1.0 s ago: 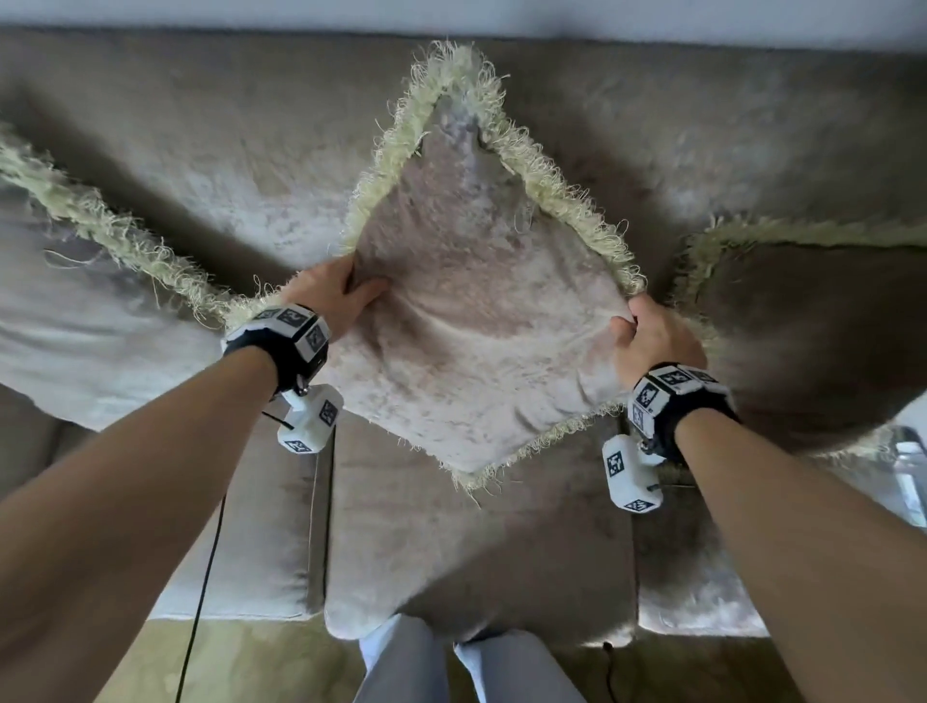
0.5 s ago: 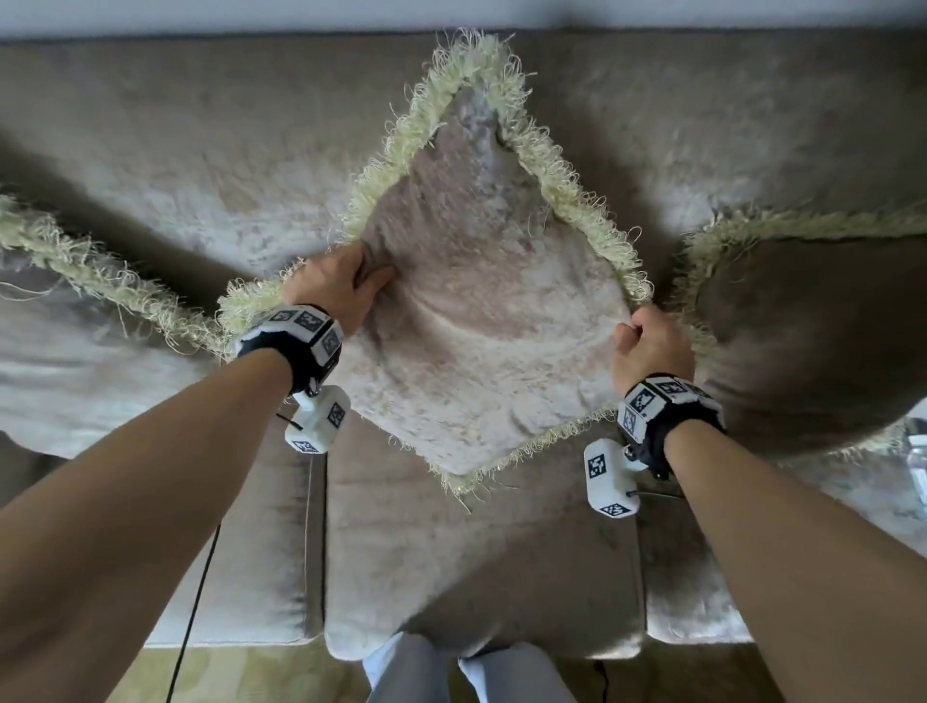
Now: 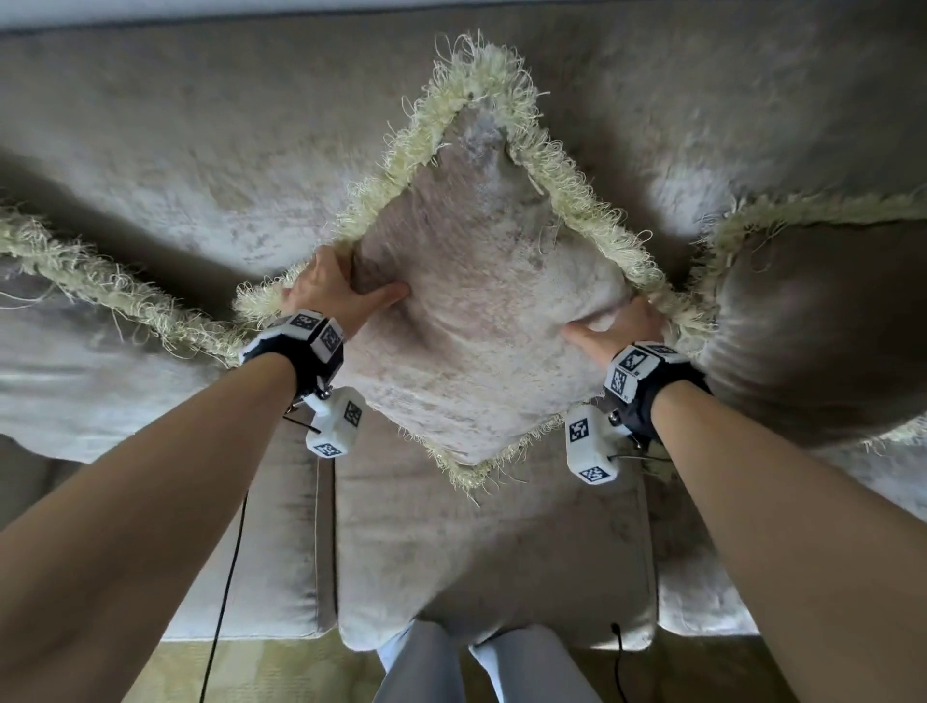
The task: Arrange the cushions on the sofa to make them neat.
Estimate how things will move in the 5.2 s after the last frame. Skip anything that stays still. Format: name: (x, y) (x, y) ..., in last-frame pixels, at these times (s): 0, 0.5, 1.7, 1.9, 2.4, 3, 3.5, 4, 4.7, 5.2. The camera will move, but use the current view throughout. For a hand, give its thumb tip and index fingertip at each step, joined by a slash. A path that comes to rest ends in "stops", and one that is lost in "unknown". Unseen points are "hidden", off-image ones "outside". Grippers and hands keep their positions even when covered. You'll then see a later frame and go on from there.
gray-beige velvet fringed cushion: (475, 290) (478, 299) (481, 320) stops
pink-brown velvet fringed cushion: (829, 326) (829, 326) (829, 326) (829, 326) (829, 326) (829, 326) (833, 325) (872, 327) outside outside
left hand: (407, 288)/(350, 270) (405, 346)/(369, 312) outside/(831, 446) outside/(886, 471) (917, 421)/(815, 400) (821, 379)/(735, 377) (784, 373)/(731, 377) (807, 368)/(765, 373) outside outside/(875, 235)
right hand: (552, 330)/(641, 303) (592, 342)/(627, 292) outside outside outside outside outside outside outside outside

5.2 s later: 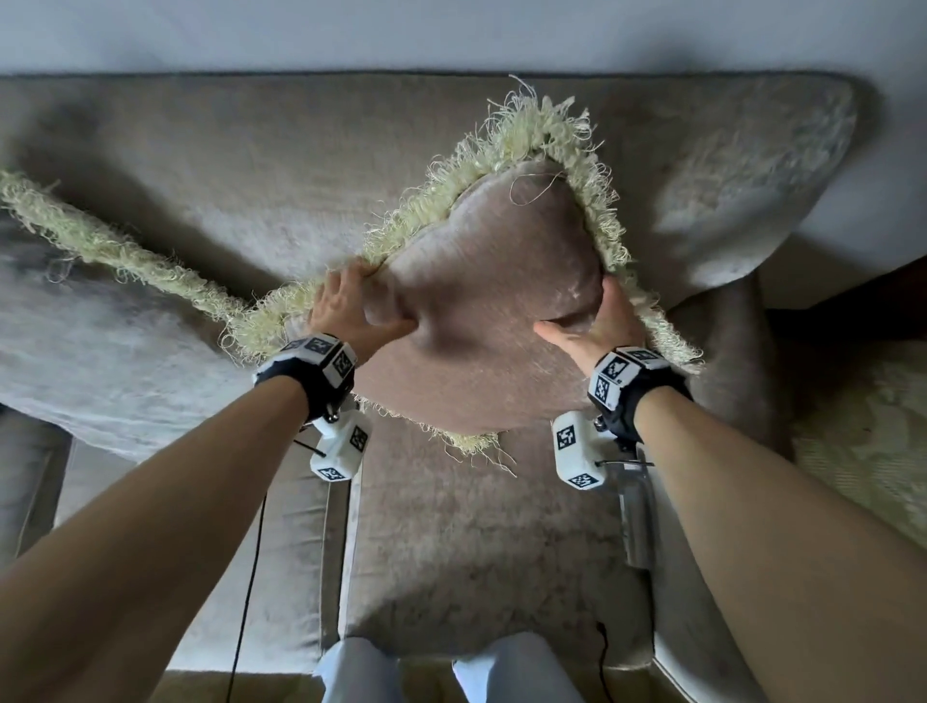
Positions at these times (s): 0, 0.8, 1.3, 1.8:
pink-brown velvet fringed cushion: (481, 302) (501, 315) (498, 345) (503, 346)
left hand: (416, 322)/(373, 273) (384, 248)/(372, 282) (423, 332)/(381, 304) (431, 337)/(415, 320)
right hand: (535, 323)/(592, 285) (651, 261)/(651, 278) (586, 315)/(599, 316) (567, 334)/(572, 318)

